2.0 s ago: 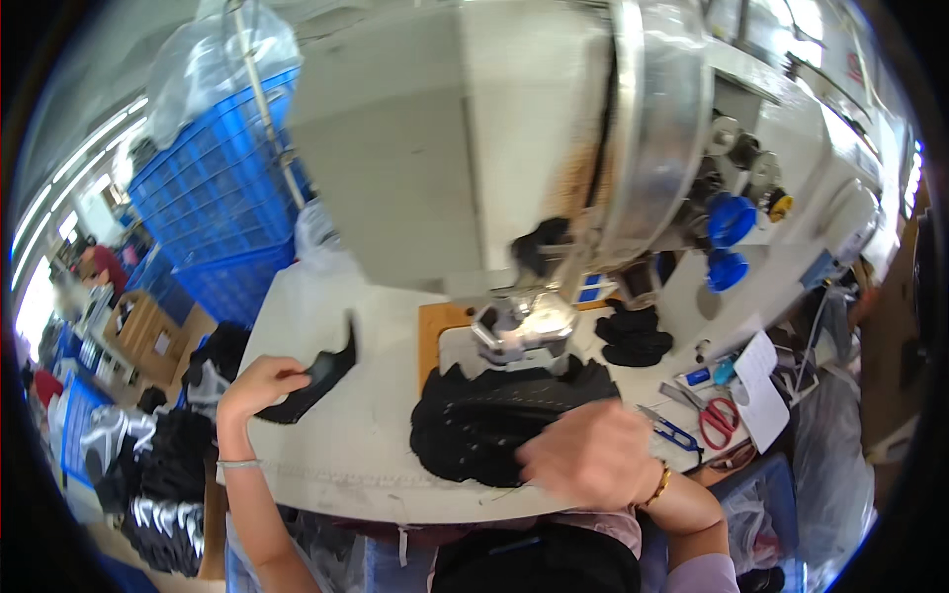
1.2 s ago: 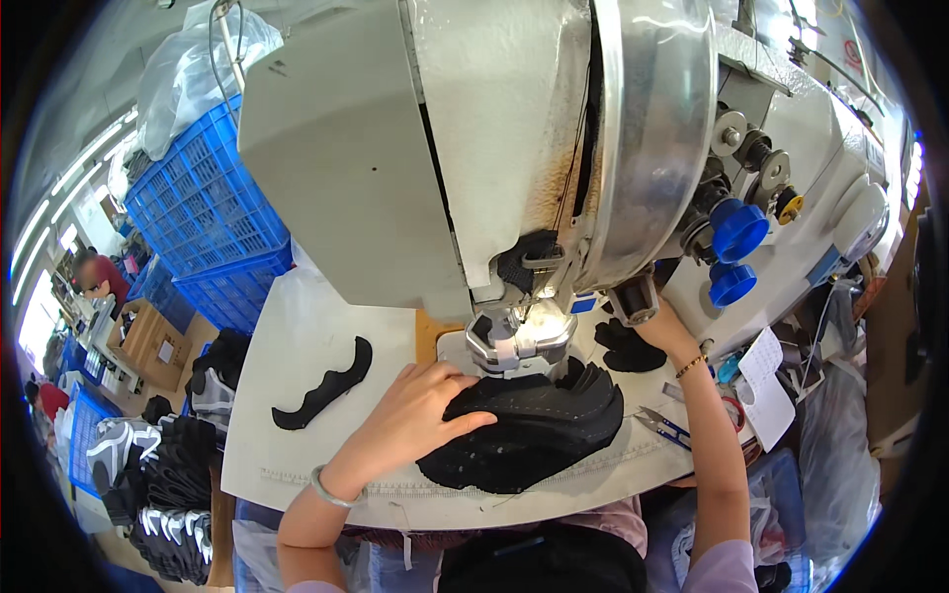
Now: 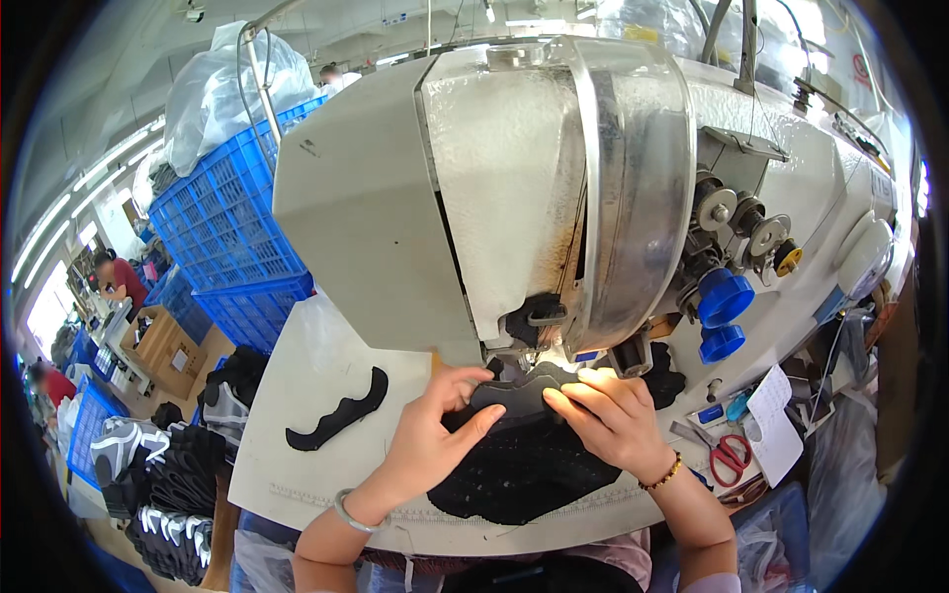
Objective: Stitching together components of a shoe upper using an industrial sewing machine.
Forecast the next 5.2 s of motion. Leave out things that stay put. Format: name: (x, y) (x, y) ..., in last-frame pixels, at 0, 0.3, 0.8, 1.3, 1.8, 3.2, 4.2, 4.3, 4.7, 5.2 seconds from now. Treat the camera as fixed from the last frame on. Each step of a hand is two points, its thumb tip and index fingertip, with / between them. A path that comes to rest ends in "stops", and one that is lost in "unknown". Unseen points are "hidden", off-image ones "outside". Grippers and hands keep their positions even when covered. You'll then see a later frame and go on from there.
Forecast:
left hand: (496, 414)/(487, 381) (511, 428)/(514, 397) (507, 423)/(512, 400) (501, 430)/(513, 408) (503, 422)/(515, 408) (494, 410)/(513, 377) (517, 407)/(517, 385) (506, 407)/(507, 390) (508, 408)/(506, 389) (494, 402)/(507, 380)
right hand: (576, 414)/(555, 397) (570, 413)/(548, 398) (566, 424)/(551, 414) (562, 420)/(546, 409) (562, 419)/(547, 409) (551, 408)/(537, 387) (548, 410)/(540, 381) (547, 410)/(539, 381) (552, 412)/(537, 390) (553, 424)/(544, 400)

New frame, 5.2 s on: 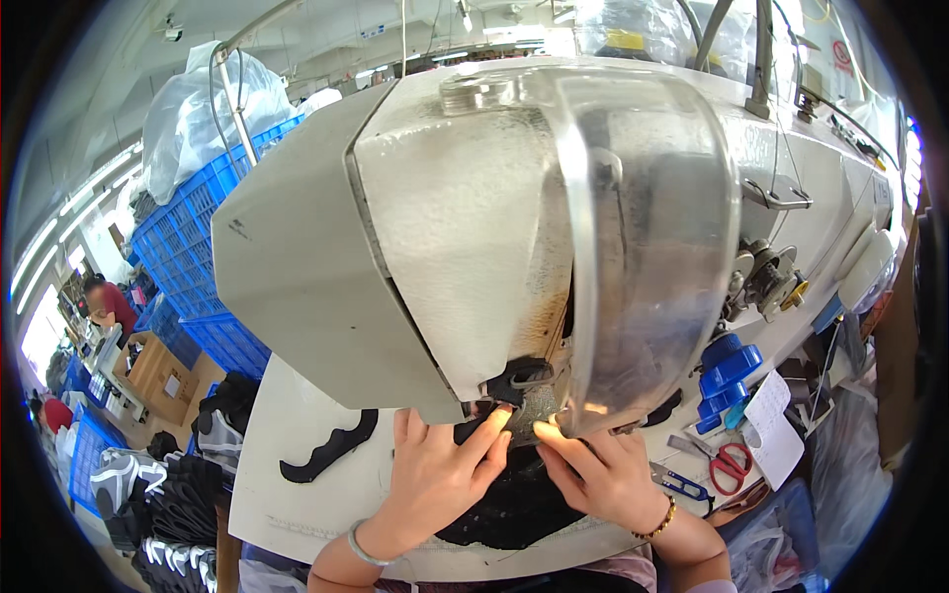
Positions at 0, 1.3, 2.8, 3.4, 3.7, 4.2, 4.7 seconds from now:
black scalloped shoe upper strip: (523, 425) (513, 428) (523, 430) (516, 427) (546, 427) (523, 434) (523, 431)
left hand: (486, 435)/(498, 413) (464, 458)/(490, 425) (480, 449)/(508, 425) (481, 456)/(498, 424) (508, 452)/(518, 420) (485, 441)/(501, 420) (494, 447)/(504, 426)
right hand: (548, 453)/(537, 432) (486, 457)/(486, 486) (528, 487)/(510, 477) (538, 482)/(520, 472) (559, 471)/(548, 473) (547, 467)/(529, 456) (543, 467)/(535, 461)

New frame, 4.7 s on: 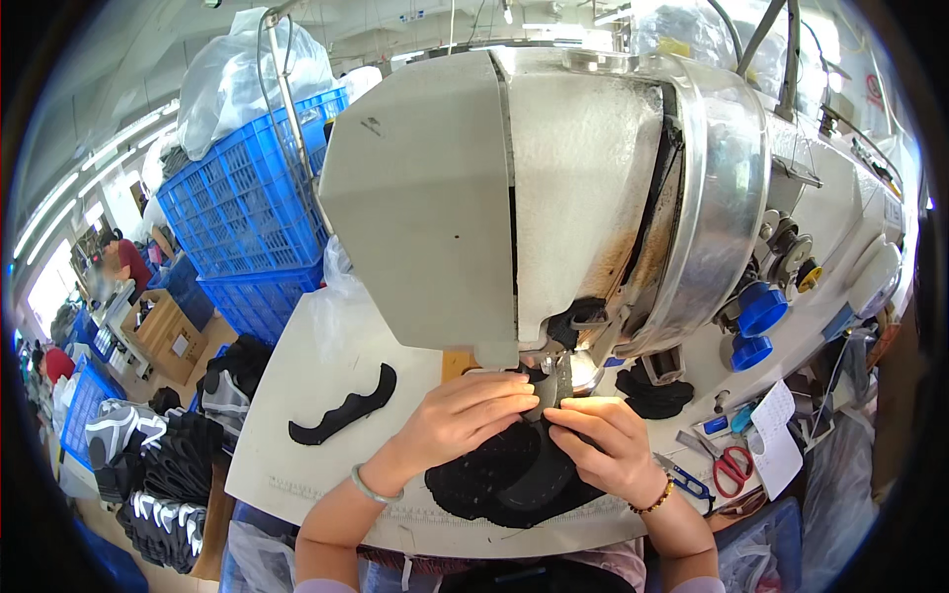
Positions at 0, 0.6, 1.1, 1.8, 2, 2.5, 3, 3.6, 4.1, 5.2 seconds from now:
black scalloped shoe upper strip: (547, 403) (550, 401) (545, 400) (544, 400) (548, 393) (553, 393) (553, 386) (560, 380) (559, 383) (579, 389)
left hand: (516, 418)/(530, 396) (516, 420)/(532, 406) (515, 415)/(529, 394) (513, 416)/(526, 401) (515, 411)/(530, 393) (523, 411)/(528, 395) (527, 407)/(532, 391) (533, 404)/(535, 383) (530, 414)/(534, 383) (535, 414)/(524, 385)
right hand: (562, 441)/(557, 432) (569, 439)/(559, 442) (568, 438)/(558, 431) (565, 442)/(552, 440) (575, 433)/(559, 426) (581, 441)/(557, 423) (590, 437)/(560, 418) (604, 422)/(577, 403) (610, 431)/(577, 416) (606, 418)/(595, 395)

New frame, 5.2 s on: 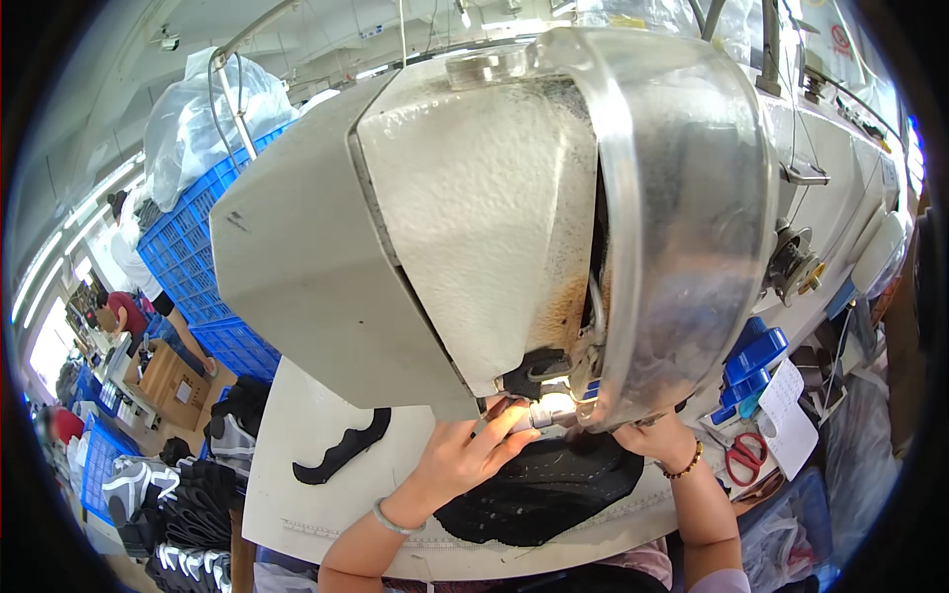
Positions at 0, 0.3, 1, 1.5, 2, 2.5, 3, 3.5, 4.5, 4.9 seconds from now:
black scalloped shoe upper strip: (571, 403) (571, 401) (563, 403) (561, 402) (574, 408) (557, 404) (528, 394) (365, 507) (533, 504) (343, 439)
left hand: (528, 435)/(512, 409) (534, 434)/(517, 402) (535, 438)/(517, 400) (535, 439)/(518, 399) (534, 437)/(516, 403) (536, 431)/(523, 399) (488, 342)/(504, 354) (374, 506)/(377, 482) (501, 498)/(503, 466) (332, 457)/(336, 439)
right hand: (604, 427)/(589, 407) (610, 418)/(585, 409) (614, 427)/(576, 409) (612, 428)/(573, 408) (608, 431)/(575, 420) (590, 422)/(582, 408) (608, 384)/(611, 370) (509, 533)/(479, 521) (566, 486)/(561, 469) (659, 355)/(657, 341)

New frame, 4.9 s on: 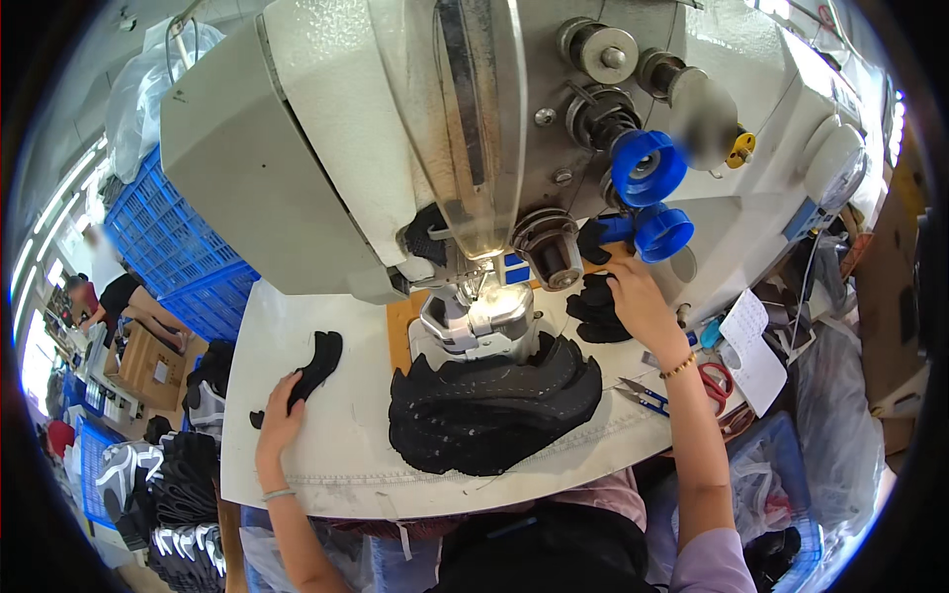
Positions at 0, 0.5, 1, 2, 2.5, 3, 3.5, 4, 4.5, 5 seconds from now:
black scalloped shoe upper strip: hidden (488, 382) (452, 396) (490, 340) (479, 340) (483, 340) (486, 340) (486, 338) (502, 337) (482, 344)
small black fabric patch: (596, 242) (550, 296) (474, 380) (494, 316) (490, 315) (493, 315) (496, 318) (493, 315) (509, 318) (491, 322)
left hand: (300, 402)/(301, 383) (454, 401)/(438, 366) (478, 421)/(454, 376) (462, 366)/(459, 331) (466, 363)/(449, 323) (464, 363)/(460, 335) (463, 362)/(459, 335) (458, 363)/(461, 331) (479, 359)/(470, 329) (461, 353)/(445, 329)
right hand: (614, 280)/(611, 266) (605, 286)/(605, 262) (496, 406)/(494, 383) (530, 348)/(517, 324) (514, 356)/(498, 329) (512, 349)/(501, 327) (521, 353)/(504, 333) (531, 344)/(504, 330) (543, 346)/(523, 329) (524, 344)/(502, 338)

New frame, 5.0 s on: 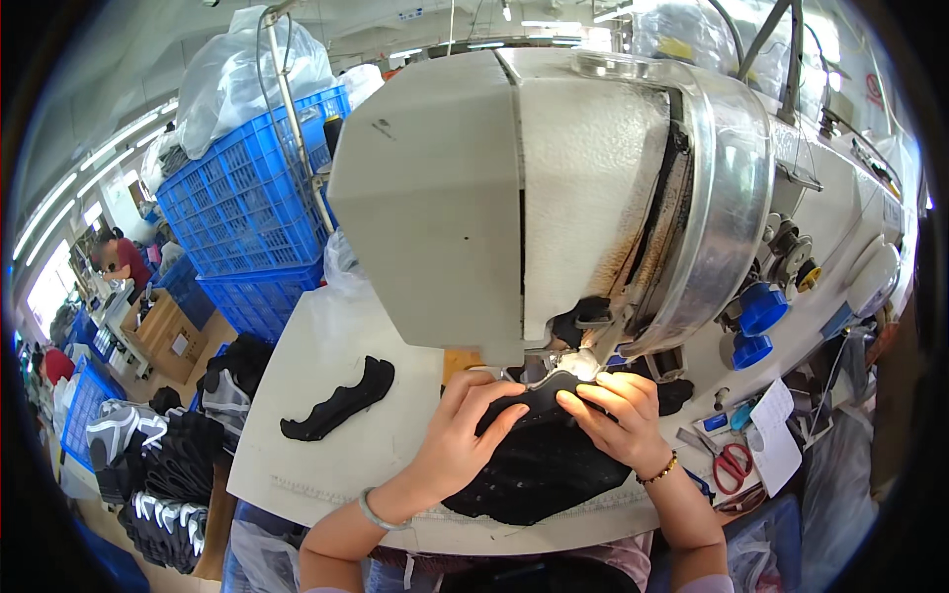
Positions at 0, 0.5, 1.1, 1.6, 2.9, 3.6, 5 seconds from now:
left hand: (524, 411)/(515, 387) (518, 409)/(510, 389) (519, 404)/(524, 375) (515, 418)/(538, 387) stops

